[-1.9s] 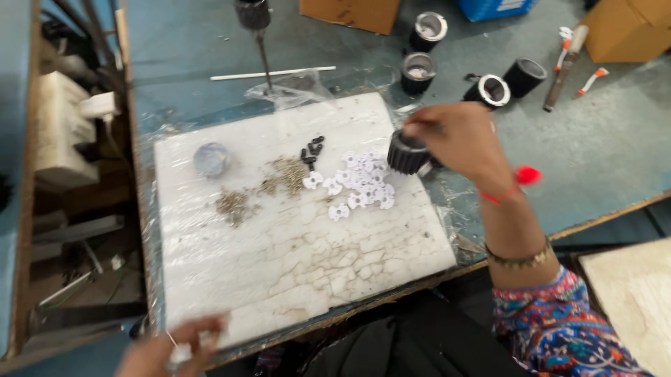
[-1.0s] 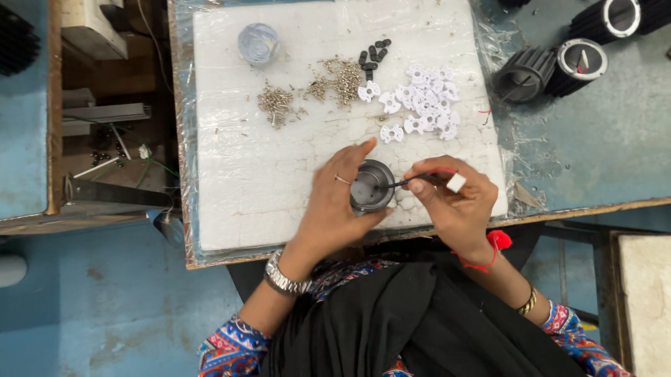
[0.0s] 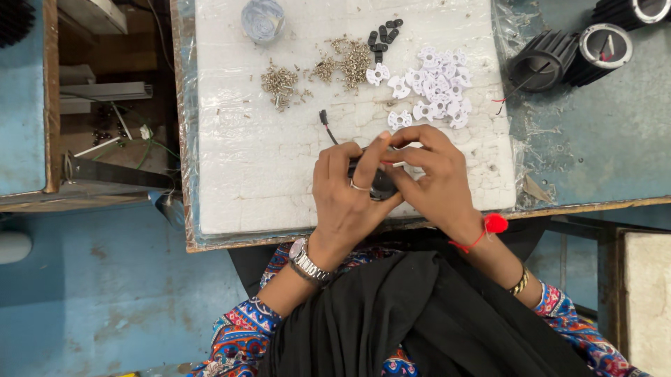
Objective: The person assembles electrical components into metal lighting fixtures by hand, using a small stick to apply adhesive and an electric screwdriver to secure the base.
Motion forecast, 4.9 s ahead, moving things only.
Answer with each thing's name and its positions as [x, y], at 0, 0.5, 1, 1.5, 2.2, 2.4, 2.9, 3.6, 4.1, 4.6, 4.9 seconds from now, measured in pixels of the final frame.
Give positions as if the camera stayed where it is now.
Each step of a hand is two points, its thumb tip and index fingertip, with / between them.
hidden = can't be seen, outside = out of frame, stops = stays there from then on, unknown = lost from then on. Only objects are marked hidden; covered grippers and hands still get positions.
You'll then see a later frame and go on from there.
white plastic LED holder: [377, 74] [377, 74] [377, 74] [377, 74] [371, 72] [371, 84] [371, 134] [372, 153] [377, 151] [385, 163] [385, 161]
left hand: [402, 181]/[383, 136] [404, 198]/[377, 146] [380, 204]/[374, 169] [363, 188]/[357, 182] [366, 171]/[362, 166] [369, 171]/[367, 163] [370, 171]/[366, 162] [369, 167]/[364, 163] [371, 167]/[366, 163] [375, 168]/[368, 163] [374, 167]/[372, 160]
right hand: [392, 165]/[389, 153] [396, 186]/[387, 170] [381, 184]/[389, 171] [376, 195]/[381, 173] [376, 71]/[387, 64] [373, 96]/[370, 64] [386, 125]/[382, 118] [377, 151]/[375, 142] [382, 149]/[380, 142] [390, 151]/[384, 145] [388, 153]/[383, 145]

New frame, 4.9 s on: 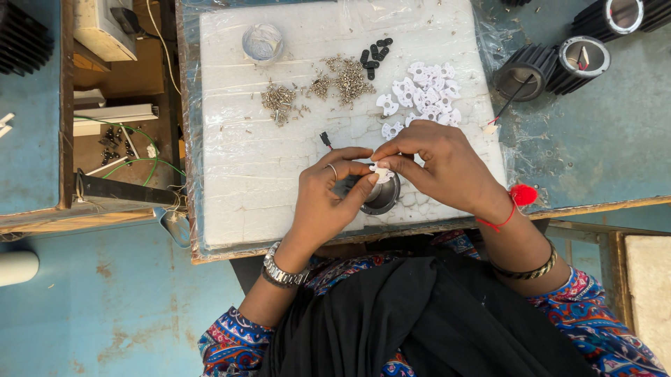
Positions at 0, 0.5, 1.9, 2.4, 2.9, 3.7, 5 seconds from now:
white plastic LED holder: [382, 172] [380, 170] [352, 177] [350, 177] [352, 181] [358, 181] [377, 177]
small flat wooden stick: hidden hidden [261, 36] [250, 29] [254, 34] [320, 36] [406, 171]
left hand: [372, 178]/[370, 171] [374, 176]/[372, 173] [361, 175]/[366, 181] [361, 175]/[365, 182] [362, 176]/[365, 183] [365, 176]/[371, 181] [377, 177]/[384, 181]
right hand: [384, 163]/[380, 156] [385, 171]/[379, 161] [263, 28]/[264, 29] [255, 20]/[252, 18] [258, 24]/[258, 20] [332, 30]/[328, 32] [426, 171]/[416, 165]

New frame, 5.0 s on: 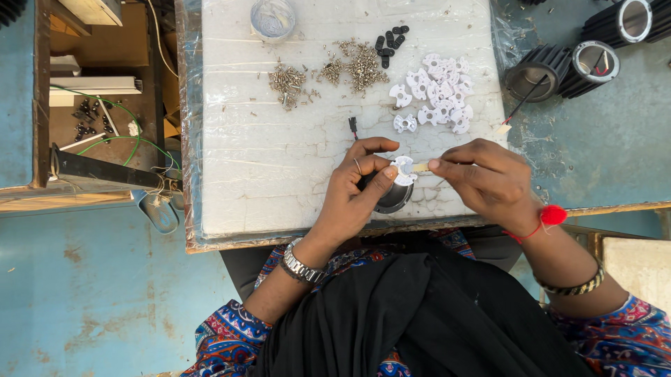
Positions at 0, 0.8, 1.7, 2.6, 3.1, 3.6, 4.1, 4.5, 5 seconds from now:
black finned metal light housing: [389, 191] [388, 191] [391, 188] [384, 198] [378, 199] [375, 200] [376, 196] [384, 189] [389, 186]
white plastic LED holder: [404, 171] [403, 171] [405, 168] [405, 181] [412, 188] [407, 184] [403, 176] [392, 189] [389, 185]
left hand: [393, 172]/[398, 176] [393, 174]/[398, 178] [394, 170]/[400, 173] [393, 190]/[402, 159] [391, 196]/[401, 180] [396, 189]/[397, 183] [394, 182]/[393, 174] [379, 194]/[376, 184] [368, 196]/[370, 189]
right hand: [440, 169]/[433, 162] [460, 172]/[441, 162] unknown

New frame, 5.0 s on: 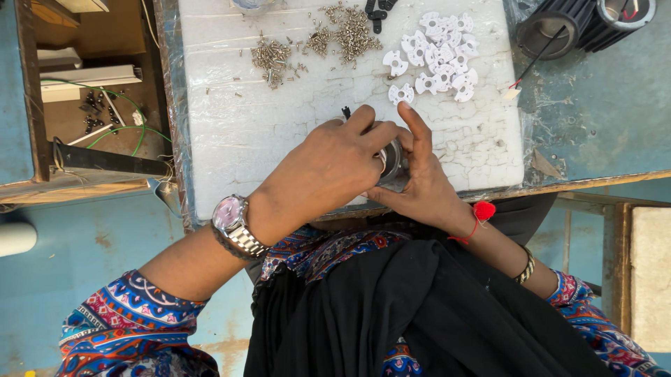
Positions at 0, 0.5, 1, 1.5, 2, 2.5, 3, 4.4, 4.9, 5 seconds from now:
left hand: [360, 173]/[361, 164] [371, 169]/[372, 160] [366, 174]/[372, 159] [364, 163]/[370, 157] [367, 186]/[364, 165] [366, 215]/[362, 172] [365, 214]/[361, 171] [357, 188]/[364, 176] [354, 180]/[369, 171] [356, 180]/[371, 171]
right hand: [370, 193]/[405, 104] [369, 192]/[413, 109] [369, 196]/[413, 116] [389, 189]/[394, 155] [398, 185]/[386, 151] [394, 183]/[386, 153] [396, 182]/[386, 152] [399, 195]/[394, 132] outside unknown

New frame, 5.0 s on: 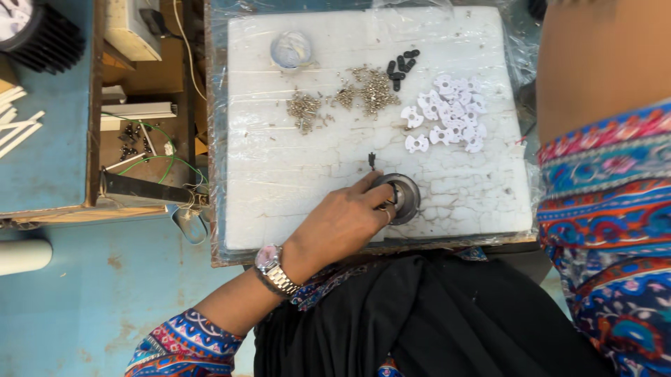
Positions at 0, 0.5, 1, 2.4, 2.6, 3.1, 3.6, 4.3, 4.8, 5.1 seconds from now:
green electric screwdriver: hidden [418, 2] [418, 2] [515, 189] [512, 191] [510, 189] [508, 156] [511, 146] stops
left hand: [372, 218]/[386, 211] [369, 220]/[382, 211] [370, 220]/[383, 211] [393, 224]/[374, 215] [392, 224]/[373, 218] [399, 234]/[366, 220] [381, 223]/[377, 210] [373, 218]/[375, 210] [374, 220]/[374, 213] [379, 225]/[377, 214]

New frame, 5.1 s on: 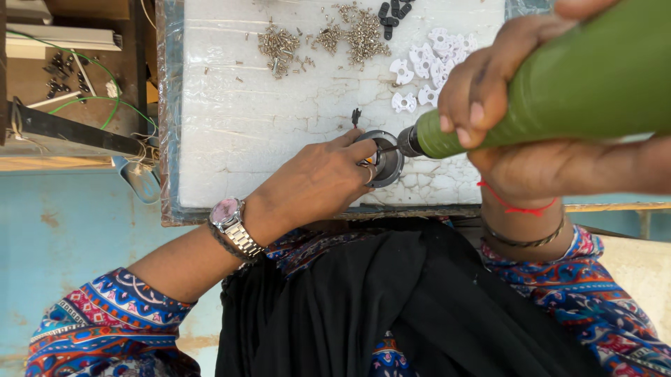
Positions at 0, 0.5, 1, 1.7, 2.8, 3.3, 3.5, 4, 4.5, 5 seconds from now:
black finned metal light housing: [376, 159] [373, 162] [368, 174] [363, 170] [370, 148] [370, 150] stops
white plastic LED holder: [370, 159] [367, 160] [361, 173] [356, 170] [365, 143] [366, 146] [366, 146] [362, 149] stops
green electric screwdriver: [540, 96] [595, 69] [552, 86] [552, 100] [571, 87] [547, 76] [543, 83] [535, 96] [531, 104] [527, 89]
left hand: [363, 190]/[361, 178] [366, 191]/[368, 179] [363, 206]/[372, 146] [356, 207]/[354, 155] [351, 188]/[364, 164] [355, 187]/[358, 166] [353, 181]/[360, 165] [344, 177]/[361, 166] stops
right hand: outside/[558, 17] outside outside outside/[632, 19] outside outside/[556, 19] outside/[568, 19] outside/[539, 51] outside/[525, 36] outside/[539, 26]

